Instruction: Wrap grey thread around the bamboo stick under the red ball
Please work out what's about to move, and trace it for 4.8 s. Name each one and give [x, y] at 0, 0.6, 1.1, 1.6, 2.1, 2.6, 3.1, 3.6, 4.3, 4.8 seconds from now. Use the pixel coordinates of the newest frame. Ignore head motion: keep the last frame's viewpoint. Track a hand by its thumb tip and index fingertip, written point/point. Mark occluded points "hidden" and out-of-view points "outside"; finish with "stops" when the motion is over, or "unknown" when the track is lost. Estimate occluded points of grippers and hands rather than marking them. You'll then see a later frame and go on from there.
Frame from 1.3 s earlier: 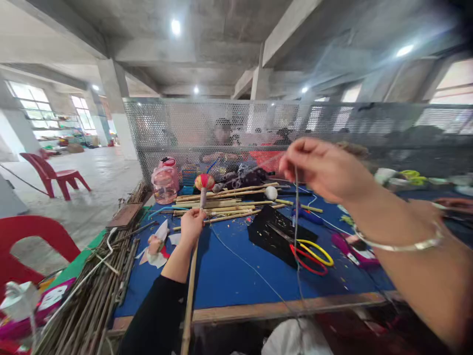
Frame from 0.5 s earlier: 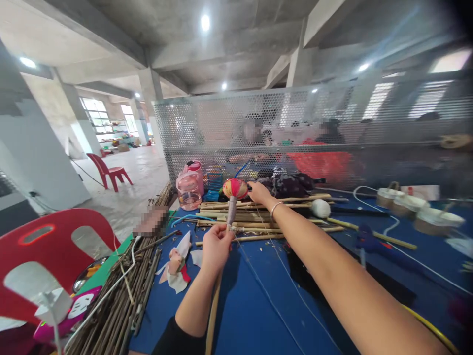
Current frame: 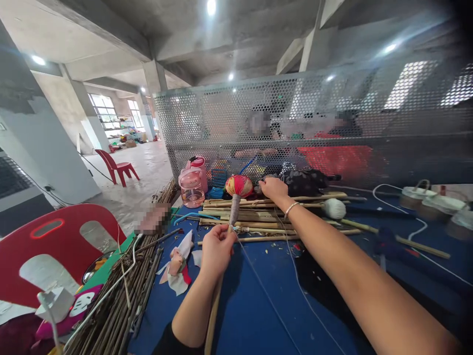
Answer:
bamboo stick with red and yellow ball: [225, 256] [243, 286] [255, 288] [250, 286] [254, 287] [257, 290] [265, 302] [267, 303] [257, 297] [269, 294]
grey thread: [294, 266] [300, 340] [322, 343] [317, 341] [319, 339] [320, 345] outside [324, 354] [324, 352] [320, 343]
left hand: [236, 232]/[233, 231] [266, 249]/[265, 244] [271, 257]/[272, 251] [272, 253]/[266, 247] [277, 253]/[268, 246] [283, 257]/[275, 250] [285, 263]/[273, 254] [287, 261]/[281, 262] [278, 258]/[270, 247] [285, 262]/[283, 260]
right hand: [260, 182]/[265, 187] [292, 236]/[290, 219] [276, 254]/[276, 258] [275, 251]/[272, 256] [275, 250]/[270, 255] [279, 248]/[277, 253] [277, 253]/[274, 256] [284, 252]/[281, 252] [277, 254]/[278, 258] [280, 251]/[276, 251]

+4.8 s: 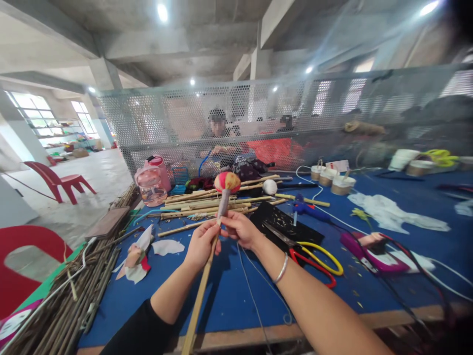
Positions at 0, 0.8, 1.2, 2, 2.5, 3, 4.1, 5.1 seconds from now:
bamboo stick with red and yellow ball: [212, 253] [213, 260] [209, 266] [211, 266] [212, 266] [210, 266] [211, 267] [211, 261]
grey thread: [245, 275] [249, 284] [249, 287] [250, 286] [250, 287] [251, 288] [255, 287] [252, 283]
left hand: [221, 225]/[224, 227] [223, 227]/[222, 233] [224, 230]/[220, 230] [227, 232]/[217, 225] [226, 229]/[224, 228] [225, 227]/[224, 229] [225, 231]/[219, 227] [223, 227]/[220, 225]

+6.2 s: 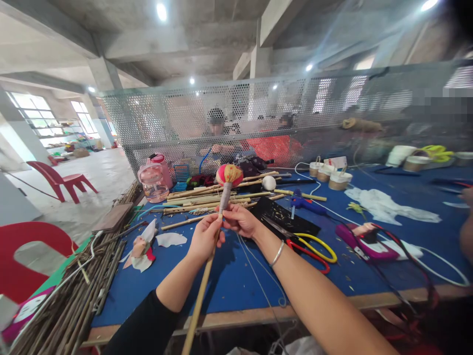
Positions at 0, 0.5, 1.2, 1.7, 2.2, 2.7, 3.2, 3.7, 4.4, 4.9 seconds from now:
left hand: [224, 217]/[224, 219] [226, 220]/[223, 222] [224, 222]/[220, 219] [221, 220]/[217, 218] [223, 222]/[218, 222] [223, 217]/[223, 225] [219, 218]/[215, 213] [218, 218]/[214, 213] [223, 219]/[225, 220] [222, 218]/[225, 218]

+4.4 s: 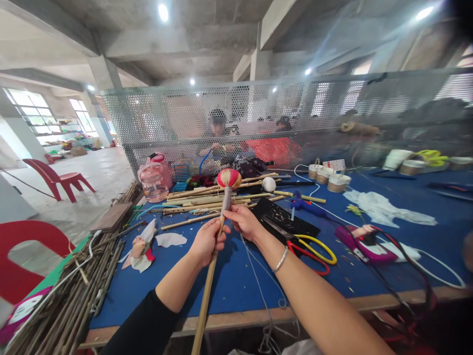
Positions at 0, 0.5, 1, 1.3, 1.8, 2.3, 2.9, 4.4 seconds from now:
left hand: [224, 220]/[226, 220] [224, 219]/[226, 218] [227, 222]/[223, 223] [225, 218]/[226, 224] [225, 219]/[225, 218] [227, 220]/[223, 220] [226, 224]/[218, 224] [227, 224]/[223, 230]

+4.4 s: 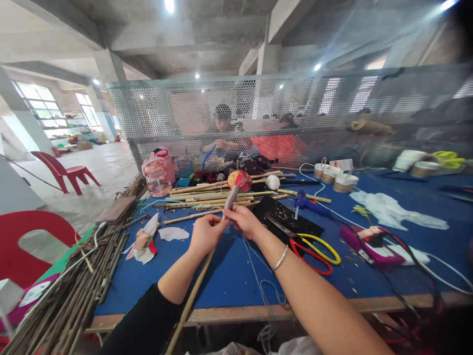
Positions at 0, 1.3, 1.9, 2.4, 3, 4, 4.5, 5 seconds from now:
grey thread: [254, 271] [253, 271] [251, 271] [252, 272] [252, 272] [234, 264] stops
blue hot glue gun: [305, 202] [305, 202] [305, 202] [305, 202] [305, 202] [309, 189] [311, 184] [301, 185]
left hand: [230, 220]/[225, 226] [229, 215]/[226, 222] [228, 213]/[225, 217] [232, 217]/[223, 218] [229, 217]/[226, 215] [224, 216]/[221, 211] stops

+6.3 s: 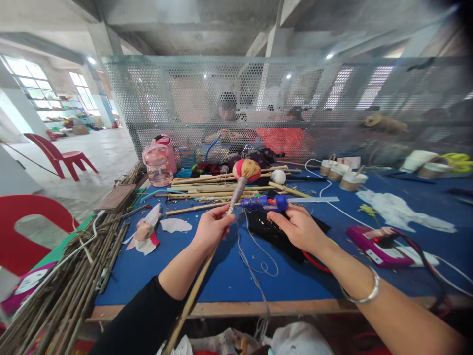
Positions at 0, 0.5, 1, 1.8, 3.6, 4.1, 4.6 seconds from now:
blue hot glue gun: [271, 204] [272, 206] [272, 205] [271, 208] hidden [312, 193] [310, 196]

